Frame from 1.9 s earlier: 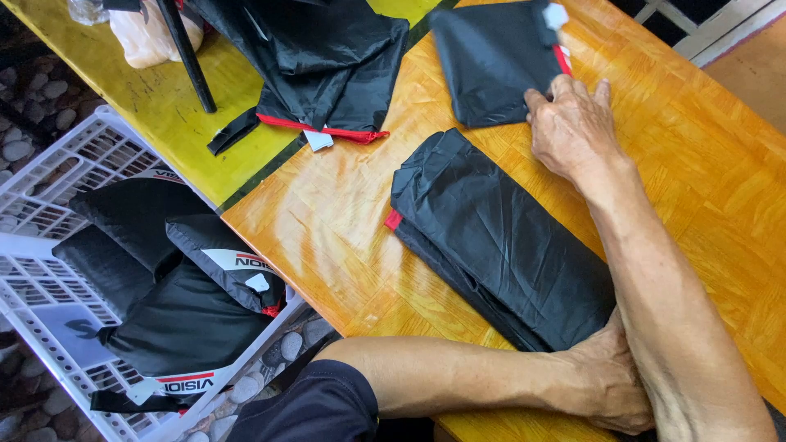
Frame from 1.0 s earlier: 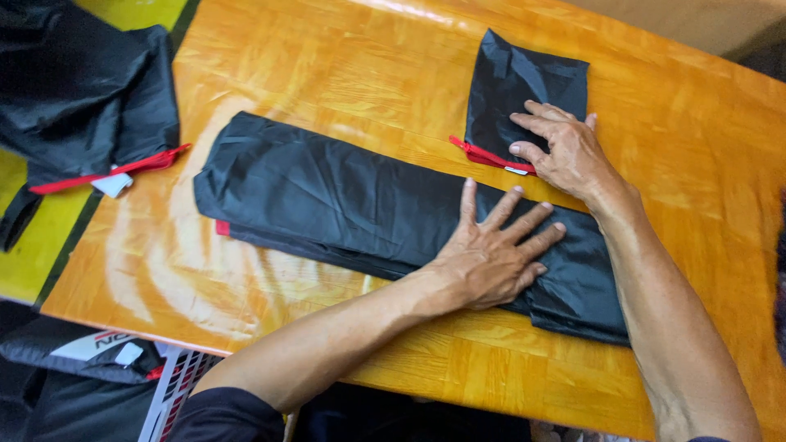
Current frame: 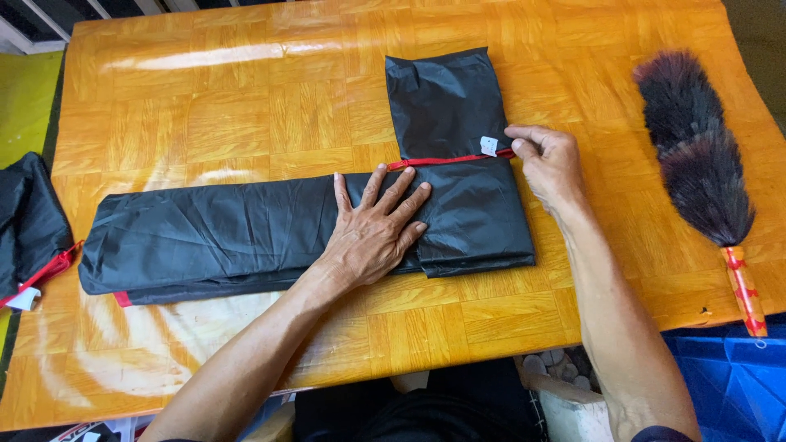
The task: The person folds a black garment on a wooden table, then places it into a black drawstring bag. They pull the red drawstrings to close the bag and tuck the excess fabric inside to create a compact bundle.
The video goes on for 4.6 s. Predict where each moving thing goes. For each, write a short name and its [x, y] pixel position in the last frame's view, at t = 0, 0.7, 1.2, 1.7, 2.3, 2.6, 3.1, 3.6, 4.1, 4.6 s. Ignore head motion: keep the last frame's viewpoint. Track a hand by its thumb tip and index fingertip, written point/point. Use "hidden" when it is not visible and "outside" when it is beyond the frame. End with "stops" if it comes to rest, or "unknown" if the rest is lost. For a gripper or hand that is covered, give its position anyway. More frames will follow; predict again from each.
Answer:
black folded garment: [309, 231] [303, 237] [302, 235] [299, 238] [298, 234] [296, 236] [300, 234] [276, 239] [227, 248] [200, 250]
small black pouch with red zipper: [447, 106] [436, 110] stops
left hand: [423, 224]/[429, 186] [415, 232]/[421, 191] [416, 233]/[422, 192] [416, 234]/[419, 192] [415, 232]/[409, 199] [410, 232]/[402, 207] [404, 230]/[405, 206] [389, 225]/[394, 201] [314, 165]/[334, 190] [334, 207]/[323, 188]
right hand: [517, 141]/[507, 128] [504, 153]/[501, 139] [484, 189]/[500, 167] [462, 209]/[481, 178] [505, 227]/[521, 201] [395, 262]/[454, 214] [389, 237]/[444, 214] [403, 259]/[427, 218] [395, 280]/[358, 229] [342, 224]/[349, 172]

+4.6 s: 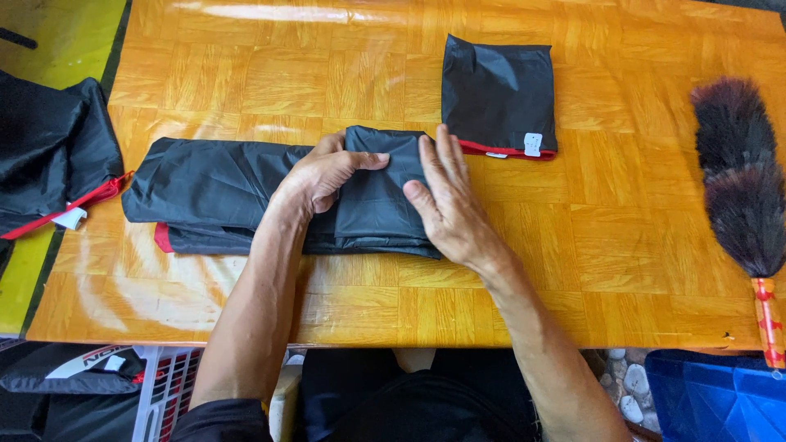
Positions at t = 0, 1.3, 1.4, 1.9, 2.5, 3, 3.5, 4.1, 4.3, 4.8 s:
black folded garment: [270, 187] [385, 205] [384, 206] [386, 208] [385, 202] [397, 200] [386, 194] [379, 195] [379, 195] [370, 194]
left hand: [402, 168]/[390, 150] [470, 184]/[461, 140] [466, 182]/[466, 148] [462, 184]/[473, 155] [468, 217]/[465, 184] [473, 212]/[472, 179] [465, 205]/[464, 174] [458, 202]/[457, 170] [459, 203]/[458, 169] [456, 208]/[464, 154]
right hand: [407, 184]/[419, 137] [480, 215]/[497, 174] [477, 215]/[492, 176] [514, 205]/[529, 178] [534, 192]/[531, 174] [552, 161]/[539, 139] [509, 177]/[528, 153] [472, 182]/[501, 155] [460, 188]/[488, 154] [461, 193]/[487, 156]

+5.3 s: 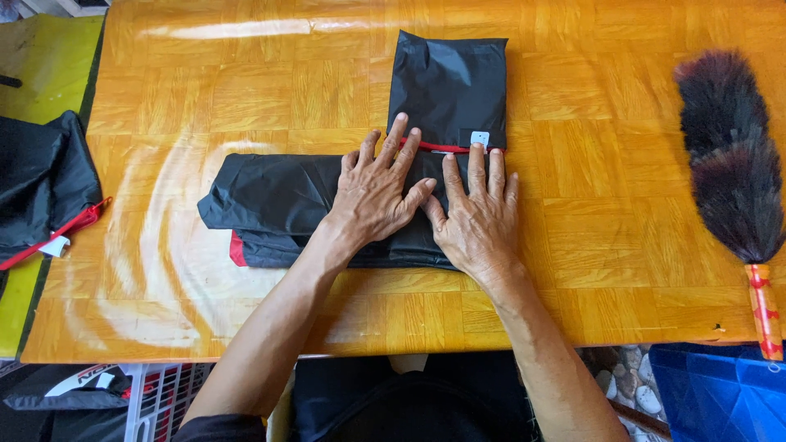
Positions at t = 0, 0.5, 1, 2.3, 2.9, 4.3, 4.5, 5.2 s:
black folded garment: [322, 203] [326, 206] [310, 218] [334, 197] [345, 199] [356, 214] stops
left hand: [430, 182]/[418, 133] [420, 182]/[422, 148] [409, 196]/[403, 154] [409, 232]/[402, 190] [411, 233]/[399, 194] [301, 206]/[252, 217] [304, 211]/[274, 213] [284, 229]/[255, 211]
right hand: [425, 199]/[445, 158] [423, 196]/[447, 157] [410, 215]/[433, 157] [407, 197]/[454, 136] [401, 201]/[395, 162] [402, 206]/[392, 168] stops

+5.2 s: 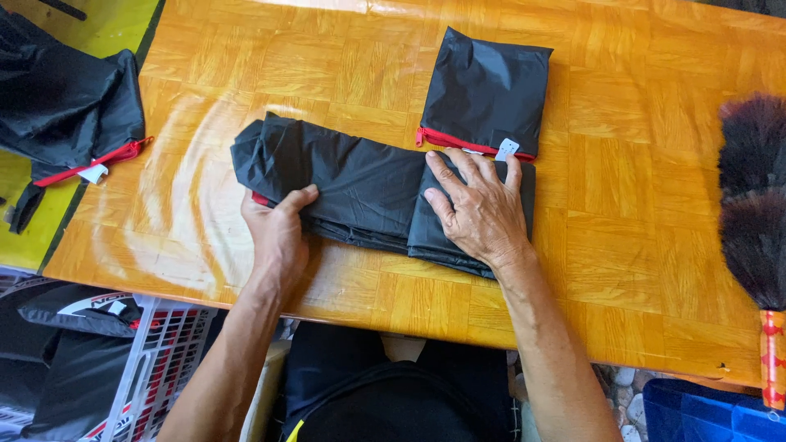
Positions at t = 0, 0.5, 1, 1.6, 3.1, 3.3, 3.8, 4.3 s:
black folded garment: [383, 194] [383, 193] [391, 197] [407, 201] [412, 200] stops
left hand: [312, 192]/[288, 170] [284, 133]/[247, 79] [316, 175]/[313, 137] [319, 183]/[343, 130] [352, 186]/[352, 140] [361, 176]/[367, 145] [383, 202]/[397, 162] [398, 210]/[411, 171]

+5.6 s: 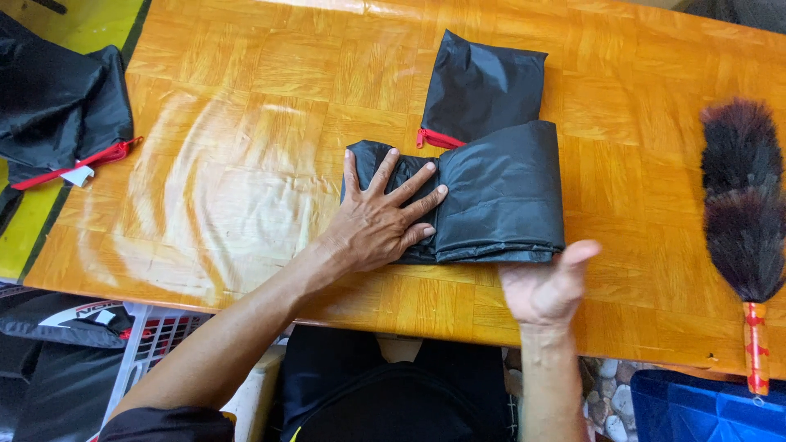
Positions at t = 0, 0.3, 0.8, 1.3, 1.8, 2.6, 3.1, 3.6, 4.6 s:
black folded garment: [461, 203] [458, 194] [406, 181] [397, 179] [387, 193] [385, 206] [383, 206] [383, 211] [393, 195]
left hand: [432, 231]/[448, 192] [429, 224]/[444, 189] [417, 220]/[393, 147] [403, 220]/[380, 134] [394, 212]/[341, 126] [361, 244]/[324, 177] [384, 277]/[308, 228] [374, 184]/[294, 134] [377, 218]/[343, 152]
right hand: [590, 243]/[543, 190] [427, 244]/[464, 207] [401, 243]/[420, 180] [389, 257]/[411, 175] [386, 132]/[392, 138] [359, 143]/[363, 139] [360, 151]/[367, 135] [349, 156]/[361, 139] [408, 161]/[478, 85]

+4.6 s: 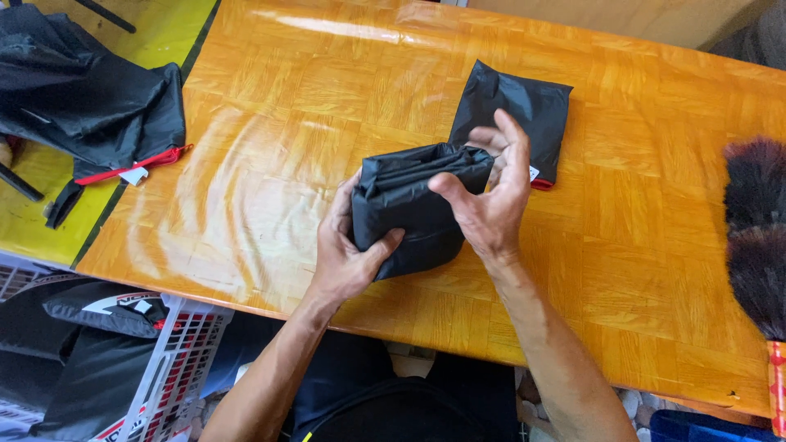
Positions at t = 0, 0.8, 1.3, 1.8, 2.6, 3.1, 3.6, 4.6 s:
black folded garment: [415, 211] [423, 227] [445, 216] [422, 222] [426, 220] [447, 205] [385, 216] [432, 182]
left hand: [399, 232]/[372, 170] [415, 258]/[398, 227] [394, 252]/[390, 213] [419, 257]/[399, 212] [402, 253]/[391, 227] [401, 252]/[384, 239] [401, 245]/[381, 234] [383, 238]/[417, 175]
right hand: [431, 180]/[498, 115] [428, 257]/[477, 153] [337, 239]/[361, 224] [441, 233]/[456, 174] [332, 248]/[374, 217] [310, 218]/[346, 219] [336, 228]/[378, 186] [406, 213]/[455, 168]

